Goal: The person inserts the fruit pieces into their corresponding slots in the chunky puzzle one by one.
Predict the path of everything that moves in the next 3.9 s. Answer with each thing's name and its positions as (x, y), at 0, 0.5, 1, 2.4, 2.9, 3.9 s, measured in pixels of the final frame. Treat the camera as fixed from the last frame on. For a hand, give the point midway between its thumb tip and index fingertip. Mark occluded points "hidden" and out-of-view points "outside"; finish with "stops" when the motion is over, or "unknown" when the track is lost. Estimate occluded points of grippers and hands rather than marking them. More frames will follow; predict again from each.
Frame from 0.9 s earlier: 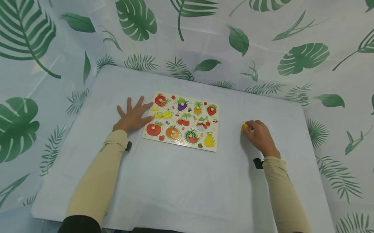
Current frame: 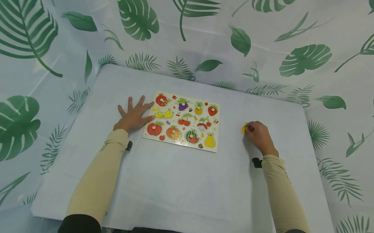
yellow pear puzzle piece: (244, 129) (245, 128) (241, 129) (216, 137) (210, 139) (208, 141)
right hand: (252, 129) (253, 129) (249, 130) (224, 137) (218, 139) (215, 142)

